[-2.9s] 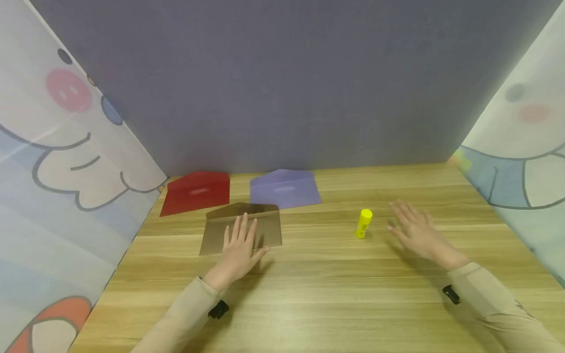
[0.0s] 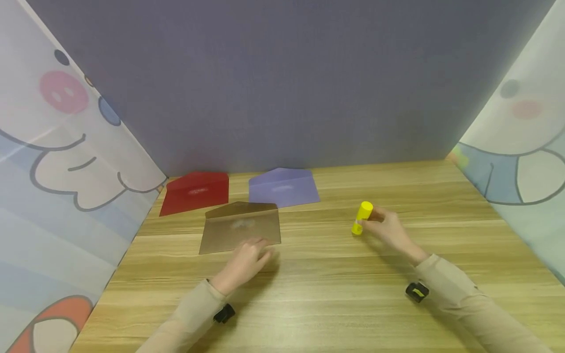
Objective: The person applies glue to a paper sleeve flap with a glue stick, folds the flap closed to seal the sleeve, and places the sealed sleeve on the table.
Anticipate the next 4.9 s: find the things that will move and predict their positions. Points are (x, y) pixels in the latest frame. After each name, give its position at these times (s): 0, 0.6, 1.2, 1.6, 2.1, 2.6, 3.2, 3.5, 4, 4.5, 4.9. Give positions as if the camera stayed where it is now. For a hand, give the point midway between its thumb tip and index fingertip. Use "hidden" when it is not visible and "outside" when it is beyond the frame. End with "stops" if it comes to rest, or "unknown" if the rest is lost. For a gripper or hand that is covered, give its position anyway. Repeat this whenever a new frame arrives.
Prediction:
yellow glue stick: (362, 218) (354, 219) (336, 239) (333, 244) (332, 245) (345, 239) (354, 236) (359, 231) (361, 228) stops
yellow glue stick cap: (366, 208) (346, 212) (325, 237) (320, 243) (319, 244) (302, 239) (279, 234) (258, 231) (222, 231) (198, 236) (188, 243)
left hand: (271, 251) (289, 247) (312, 243) (319, 248) (320, 249) (302, 244) (278, 238) (256, 234) (219, 234) (193, 238) (182, 246)
right hand: (363, 220) (354, 224) (335, 242) (329, 248) (331, 249) (344, 244) (351, 240) (355, 235) (361, 234) stops

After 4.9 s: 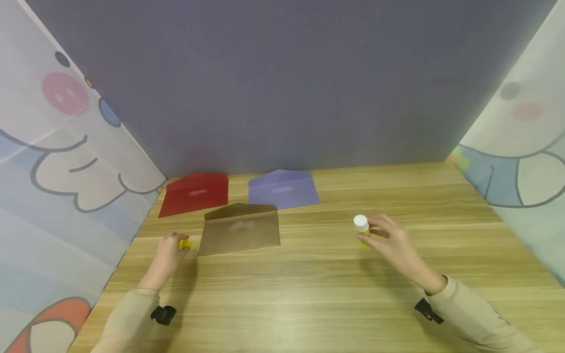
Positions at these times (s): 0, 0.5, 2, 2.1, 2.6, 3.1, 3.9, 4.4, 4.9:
yellow glue stick: (363, 230) (361, 233) (353, 232) (352, 232) (345, 232) (339, 234) (335, 234) stops
yellow glue stick cap: (186, 244) (183, 252) stops
left hand: (181, 248) (176, 256) (220, 236) (229, 236) (279, 246) (312, 253) (324, 255) stops
right hand: (364, 236) (361, 237) (354, 234) (353, 233) (348, 229) (342, 232) (337, 232) stops

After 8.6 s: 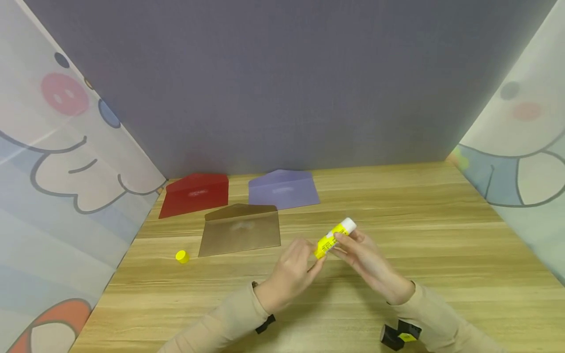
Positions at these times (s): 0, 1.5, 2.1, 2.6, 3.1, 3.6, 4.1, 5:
yellow glue stick: (334, 238) (334, 239) (332, 239) (332, 240) (334, 239) (335, 242) (339, 242) (364, 244)
left hand: (321, 256) (321, 257) (319, 257) (319, 259) (319, 258) (323, 263) (312, 265) (238, 244)
right hand: (335, 236) (335, 235) (335, 238) (335, 238) (336, 236) (337, 239) (341, 240) (364, 243)

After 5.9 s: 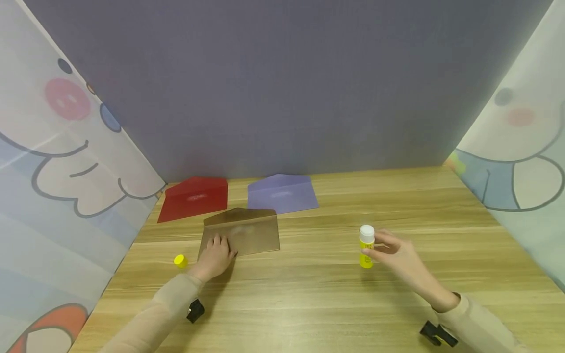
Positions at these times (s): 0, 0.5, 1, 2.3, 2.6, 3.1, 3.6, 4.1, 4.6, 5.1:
yellow glue stick: (366, 247) (367, 247) (368, 247) (367, 246) (367, 246) (366, 247) (365, 246) (364, 240) (356, 229) (351, 226)
brown paper envelope: (239, 234) (247, 241) (265, 248) (316, 258) (316, 258) (316, 258) (317, 255) stops
left hand: (225, 248) (233, 257) (251, 267) (305, 279) (301, 269) (295, 256) stops
right hand: (366, 248) (366, 247) (366, 245) (366, 244) (365, 245) (364, 247) (364, 246) (363, 239) (360, 234) (353, 228)

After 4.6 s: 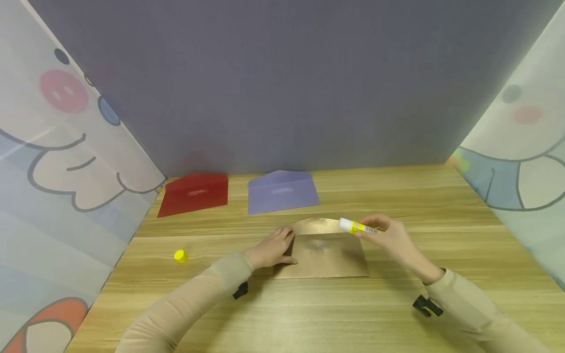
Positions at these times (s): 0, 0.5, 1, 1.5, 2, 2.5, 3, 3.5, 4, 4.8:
yellow glue stick: (358, 227) (353, 224) (341, 219) (325, 230) (313, 234) (308, 236) (312, 236) (323, 235) (329, 235) (315, 235)
right hand: (362, 232) (355, 226) (341, 220) (322, 235) (309, 238) (304, 239) (309, 237) (321, 238) (327, 240) (312, 242)

